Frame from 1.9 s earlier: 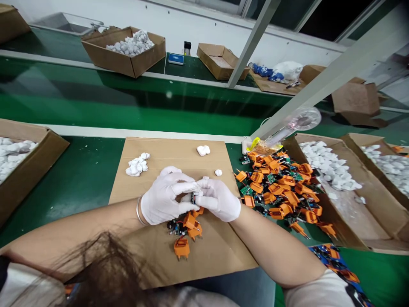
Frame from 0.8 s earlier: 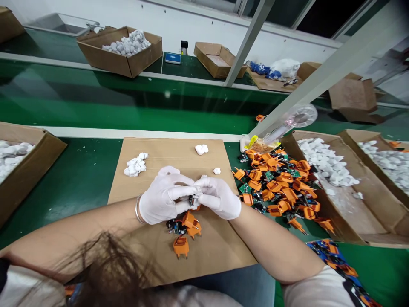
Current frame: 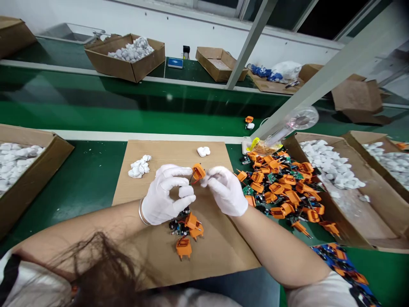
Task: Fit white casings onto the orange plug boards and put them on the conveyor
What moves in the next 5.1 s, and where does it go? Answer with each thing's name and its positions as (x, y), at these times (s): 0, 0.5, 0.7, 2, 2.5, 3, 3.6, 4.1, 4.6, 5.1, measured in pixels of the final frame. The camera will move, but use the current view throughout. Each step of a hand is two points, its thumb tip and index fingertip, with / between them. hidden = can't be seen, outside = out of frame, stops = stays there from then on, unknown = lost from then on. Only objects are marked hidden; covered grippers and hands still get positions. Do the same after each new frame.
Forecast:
orange plug with circuit board: (199, 173) (203, 177) (200, 178) (200, 179) (213, 195) (206, 204) (207, 204) (201, 212) (200, 212) (202, 210)
white casing: (186, 192) (190, 198) (190, 200) hidden (192, 199) (194, 191) (194, 193) hidden hidden hidden
left hand: (190, 190)/(187, 186) (199, 197)/(198, 189) (199, 198)/(197, 193) (195, 197)/(199, 198) (195, 200)/(193, 191) (196, 195)/(201, 176) (199, 199)/(201, 174) (191, 195)/(206, 192) (191, 197)/(204, 192) (196, 195)/(203, 189)
right hand: (202, 186)/(204, 178) (194, 198)/(188, 203) (192, 201)/(190, 204) unknown

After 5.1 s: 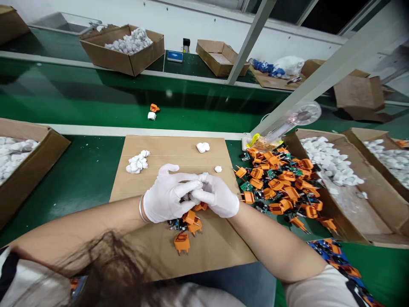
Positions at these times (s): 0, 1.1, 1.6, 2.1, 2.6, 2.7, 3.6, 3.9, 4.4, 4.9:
orange plug with circuit board: (201, 206) (205, 192) (200, 195) (192, 197) (193, 198) (199, 200) (198, 203) (198, 202) (205, 192) (206, 193)
white casing: hidden (188, 199) (194, 182) (195, 186) (196, 187) (196, 187) (192, 188) (191, 188) (188, 200) (191, 190)
left hand: (195, 190)/(201, 184) (193, 194)/(194, 193) (191, 186)/(200, 171) (191, 189)/(196, 185) (193, 189)/(198, 185) (193, 189)/(200, 182) (200, 194)/(203, 180) (197, 191)/(195, 183) (195, 197)/(199, 196) (193, 186)/(202, 176)
right hand: (188, 197)/(192, 191) (187, 206)/(189, 200) (197, 181)/(191, 180) (188, 192)/(188, 176) (187, 192)/(188, 182) (190, 192)/(188, 181) (186, 189)/(191, 191) (186, 196)/(190, 191) (187, 213)/(193, 202) unknown

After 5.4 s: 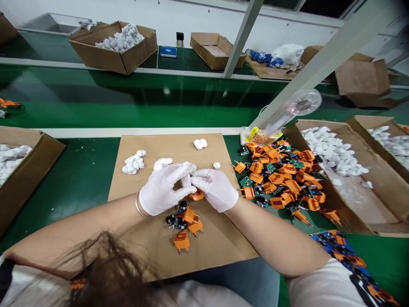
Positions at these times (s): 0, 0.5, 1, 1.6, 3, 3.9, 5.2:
orange plug with circuit board: (197, 194) (199, 193) (199, 196) (199, 195) (197, 196) (187, 204) (194, 210)
white casing: (186, 180) (188, 177) (190, 183) (190, 182) (189, 178) hidden (189, 195)
left hand: (191, 185)/(196, 165) (191, 184)/(194, 159) (195, 187)/(197, 165) (194, 186)/(195, 167) (192, 187)/(192, 162) (192, 188)/(194, 185) (200, 203)/(205, 179)
right hand: (187, 181)/(186, 181) (189, 180)/(188, 179) (191, 170)/(195, 190) (191, 170)/(194, 190) (195, 180)/(187, 182) (184, 185)/(183, 185) (184, 192)/(191, 199)

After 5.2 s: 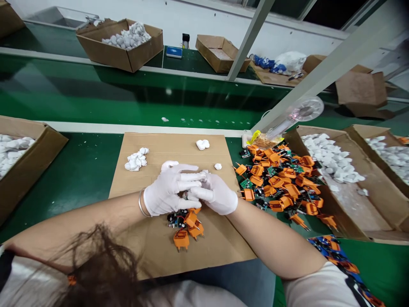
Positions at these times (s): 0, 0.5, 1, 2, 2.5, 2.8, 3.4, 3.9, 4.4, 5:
orange plug with circuit board: (196, 209) (203, 205) (203, 190) (200, 191) (202, 206) (202, 203) (202, 206) (203, 208) (189, 194) (173, 165)
white casing: (191, 194) (193, 193) (189, 193) (191, 177) (194, 189) (195, 185) (195, 184) (191, 188) (193, 178) (187, 132)
left hand: (201, 202)/(208, 179) (198, 201)/(202, 185) (194, 195)/(195, 186) (190, 183)/(195, 171) (195, 194)/(207, 178) (197, 193)/(203, 175) (197, 196)/(205, 174) (192, 194)/(197, 183) (189, 180)/(193, 159) (182, 138)/(184, 125)
right hand: (186, 190)/(193, 198) (188, 196)/(194, 189) (186, 206)/(191, 196) (195, 179)/(188, 179) (187, 185)/(195, 196) (191, 183)/(193, 193) (195, 181)/(190, 187) (192, 190)/(189, 182) (208, 169)/(207, 159) (212, 158)/(209, 161)

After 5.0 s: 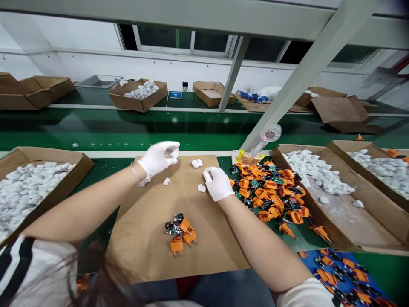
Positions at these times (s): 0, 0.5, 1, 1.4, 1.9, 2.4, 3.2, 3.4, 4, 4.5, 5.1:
orange plug with circuit board: (164, 173) (156, 157) (148, 143) stops
white casing: (174, 153) (165, 149) (156, 145) stops
orange plug with circuit board: (185, 225) (185, 225) (185, 225) (185, 225) (185, 225) (186, 222) (178, 206) (176, 207) (176, 204) (174, 201) (175, 197)
white casing lump: (201, 188) (201, 178) (188, 185) (183, 192) (196, 174) (195, 176) (187, 186) (187, 185) (186, 184) (185, 181) (185, 177)
small white scrap: (167, 182) (167, 182) (178, 184) (179, 191) hidden hidden hidden hidden hidden hidden hidden
left hand: (179, 158)/(181, 149) (180, 145)/(183, 137) (178, 186)/(180, 184) (180, 195)/(182, 193) (170, 194)/(181, 193) (175, 217)/(185, 216) (182, 198)/(182, 186) (183, 199)/(180, 188) (182, 198)/(183, 186) (182, 193)/(178, 183) (179, 191)/(180, 181)
right hand: (204, 174)/(202, 177) (195, 179)/(198, 174) (186, 194)/(186, 184) (181, 196)/(182, 188) (194, 178)/(201, 170) (194, 181)/(203, 176) (188, 188)/(192, 183) stops

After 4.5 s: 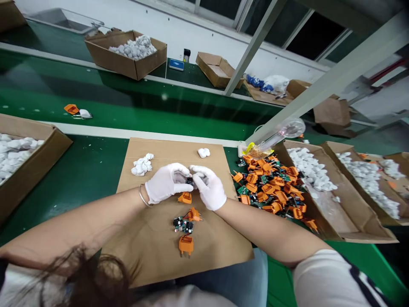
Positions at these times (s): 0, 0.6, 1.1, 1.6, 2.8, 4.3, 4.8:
orange plug with circuit board: (185, 197) (185, 192) (188, 193) (188, 193) (192, 197) (188, 209) (186, 210)
white casing lump: (198, 175) (197, 170) (195, 174) (195, 176) hidden (194, 190) (195, 191)
left hand: (195, 189)/(187, 176) (189, 186)/(189, 173) (190, 186)/(189, 174) (191, 187)/(188, 173) (195, 195)/(205, 184) (201, 202)/(201, 187) (198, 202)/(198, 190)

